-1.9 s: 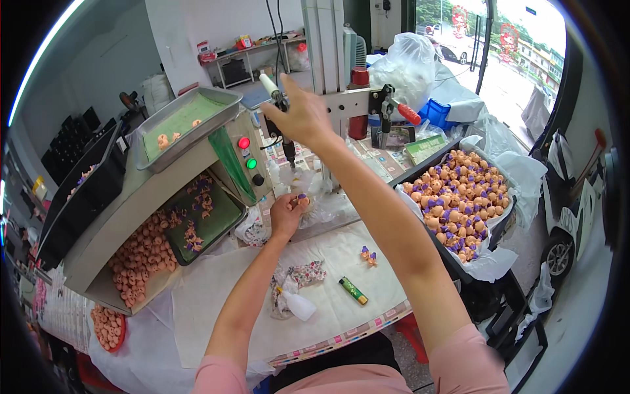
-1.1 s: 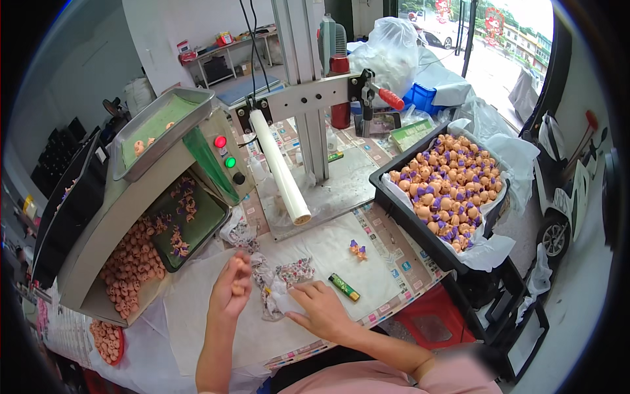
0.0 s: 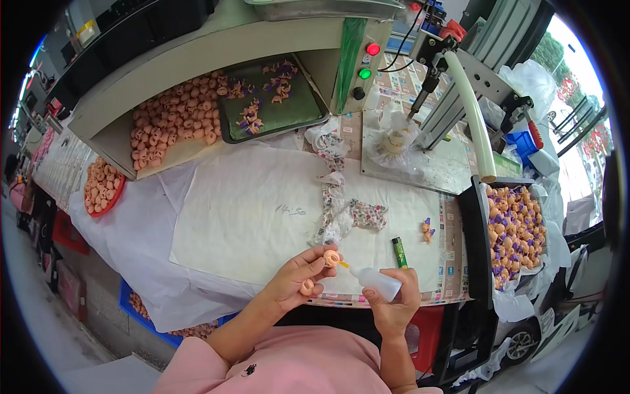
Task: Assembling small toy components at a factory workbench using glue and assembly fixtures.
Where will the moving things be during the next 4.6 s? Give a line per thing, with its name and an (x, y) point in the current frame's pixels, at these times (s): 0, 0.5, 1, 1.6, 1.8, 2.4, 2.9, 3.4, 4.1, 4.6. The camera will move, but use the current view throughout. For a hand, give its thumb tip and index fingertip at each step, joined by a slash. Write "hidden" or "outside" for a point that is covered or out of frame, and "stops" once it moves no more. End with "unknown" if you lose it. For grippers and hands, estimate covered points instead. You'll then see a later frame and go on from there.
white glue bottle: (378, 284) (378, 281) (378, 288) (379, 289) (381, 286) (359, 246) (346, 250) stops
peach doll head: (332, 258) (333, 257) (335, 258) (333, 259) (335, 258) (335, 259) (344, 266) (366, 274) (356, 282) (355, 276)
peach doll head: (307, 287) (308, 285) (310, 288) (309, 287) (310, 286) (314, 288) (323, 297) (342, 302) (331, 305) (329, 301)
small purple doll body: (427, 234) (427, 234) (427, 234) (427, 234) (427, 234) (427, 234) (429, 229) (371, 261) (361, 276) (361, 268)
left hand: (322, 259)/(333, 249) (324, 259)/(333, 250) (327, 265)/(333, 250) (327, 264)/(333, 249) (327, 263)/(334, 249) (323, 260)/(337, 253) (330, 263)/(345, 259) (356, 271)/(365, 264) (349, 284)/(357, 272) (347, 275)/(354, 269)
right hand: (360, 289)/(383, 274) (360, 285)/(383, 271) (361, 290)/(383, 277) (363, 290)/(385, 277) (366, 287)/(387, 276) (362, 250)/(379, 242) (441, 230)/(444, 219) (396, 262)/(398, 253) (367, 281)/(374, 272) (371, 271)/(372, 262)

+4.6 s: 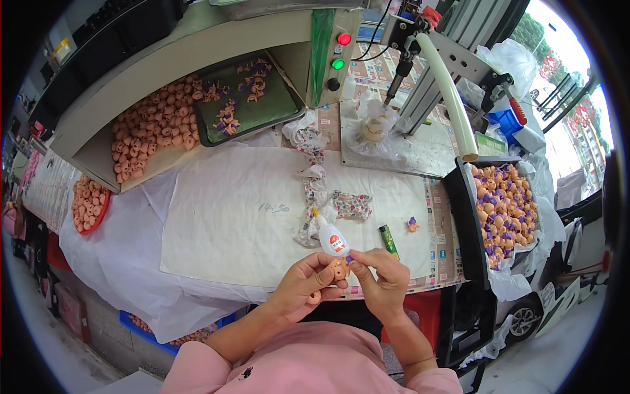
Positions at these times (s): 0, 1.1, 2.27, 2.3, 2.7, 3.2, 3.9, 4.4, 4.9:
white press lever: (448, 94) (448, 94) (448, 94) (448, 94) (448, 94) outside (447, 100) stops
white glue bottle: (332, 237) (332, 237) (332, 237) (332, 237) (332, 237) (332, 237) (329, 238) (354, 249) (352, 250)
peach doll head: (339, 269) (325, 258) (396, 132) (397, 134) (397, 138) (397, 143) hidden hidden hidden
peach doll head: (314, 296) (307, 294) hidden hidden hidden hidden (342, 171) (312, 251) (314, 248)
small purple doll body: (348, 260) (317, 244) hidden hidden hidden (387, 135) hidden hidden hidden
left hand: (330, 269)/(337, 262) (313, 258)/(322, 251) (399, 128)/(393, 127) (399, 130)/(392, 128) (396, 133)/(391, 130) (402, 145)/(395, 137) (344, 158)/(347, 151) (300, 250)/(312, 237) (304, 247)/(311, 233)
right hand: (353, 263)/(354, 254) (394, 143)/(392, 136) (410, 247)/(405, 230) (410, 247)/(405, 230) (465, 141)/(463, 137) (479, 14)/(484, 14) (367, 258)/(377, 232) (366, 254)/(383, 229) (345, 263)/(348, 231)

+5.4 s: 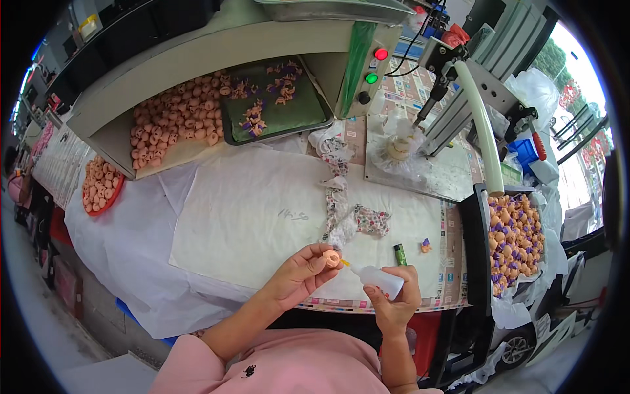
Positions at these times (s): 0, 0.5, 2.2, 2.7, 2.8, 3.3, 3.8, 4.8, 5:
white press lever: (482, 126) (482, 126) (482, 126) (482, 126) (482, 126) (482, 126) (482, 126) (478, 137) (499, 21)
white glue bottle: (380, 282) (375, 281) (367, 254) (353, 253) stops
peach doll head: (332, 258) (331, 259) (345, 264) (342, 261) (342, 262) (367, 276) (365, 280) (370, 273) (370, 281)
small purple doll body: (425, 245) (425, 245) (425, 245) (419, 245) (418, 245) (365, 271) (368, 274) (344, 262) (342, 266)
left hand: (322, 258)/(331, 247) (322, 259)/(330, 249) (338, 268)/(342, 256) (333, 259)/(341, 252) (333, 259)/(341, 252) (360, 278)/(364, 267) (361, 281)/(361, 272) (365, 270)/(367, 266) (362, 276)/(365, 271)
right hand: (363, 285)/(385, 271) (358, 285)/(378, 273) (377, 260)/(394, 252) (434, 245)/(433, 234) (431, 246)/(428, 238) (382, 270)/(386, 262) (382, 273)/(385, 268) (487, 171)/(497, 154) (532, 68)/(535, 52)

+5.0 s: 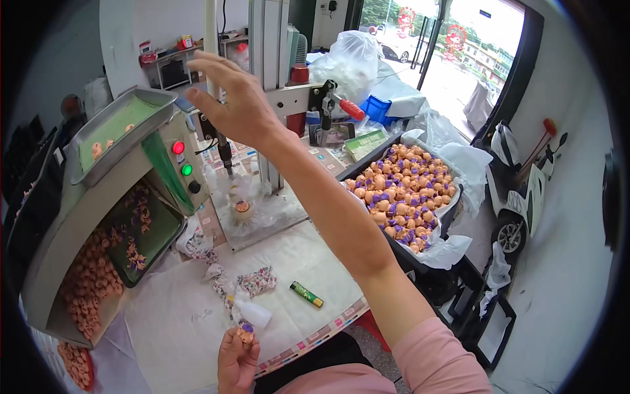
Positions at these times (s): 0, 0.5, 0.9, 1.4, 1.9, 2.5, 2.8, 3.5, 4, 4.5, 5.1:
white press lever: (211, 44) (198, 79) (207, 81) (207, 81) (207, 81) (207, 81) (207, 81) (207, 81) (204, 86) (214, 146) (253, 146)
peach doll head: (244, 335) (221, 339) (220, 343) (198, 348) (226, 338) (220, 299) (231, 270) (238, 202) (242, 209) hidden hidden
small purple doll body: (247, 327) (221, 331) (221, 336) (197, 338) (228, 328) (220, 288) (227, 260) (231, 202) (241, 203) hidden hidden
left hand: (232, 336)/(236, 330) (210, 339)/(216, 334) (212, 344)/(214, 338) (193, 349)/(198, 341) (224, 332)/(219, 344) (213, 303)/(213, 292) (229, 274)/(230, 261) (239, 206)/(232, 201) (248, 208)/(237, 211) (235, 218)/(226, 203) (100, 306)/(79, 293)
right hand: (193, 93)/(195, 68) (187, 107)/(196, 89) (245, 219)/(239, 213) (377, 205)/(379, 190) (399, 184)/(403, 175) (384, 183)/(385, 179) (404, 157)/(405, 157) (334, 266)/(328, 259) (204, 96)/(222, 64) (228, 217)/(218, 198) (280, 294)/(268, 285)

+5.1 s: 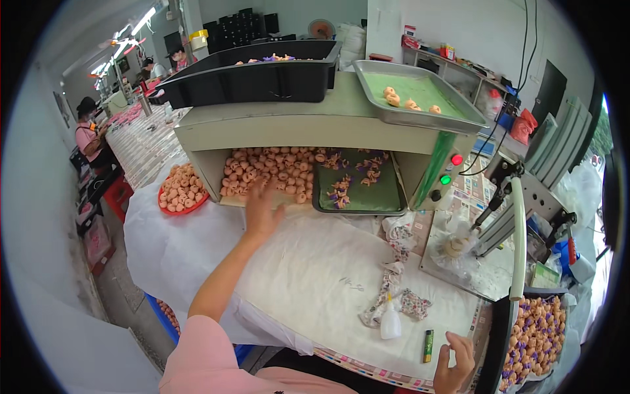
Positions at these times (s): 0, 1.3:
left hand: (282, 207)/(274, 181) (259, 155)/(255, 144)
right hand: (448, 345)/(451, 334) (398, 353)/(398, 345)

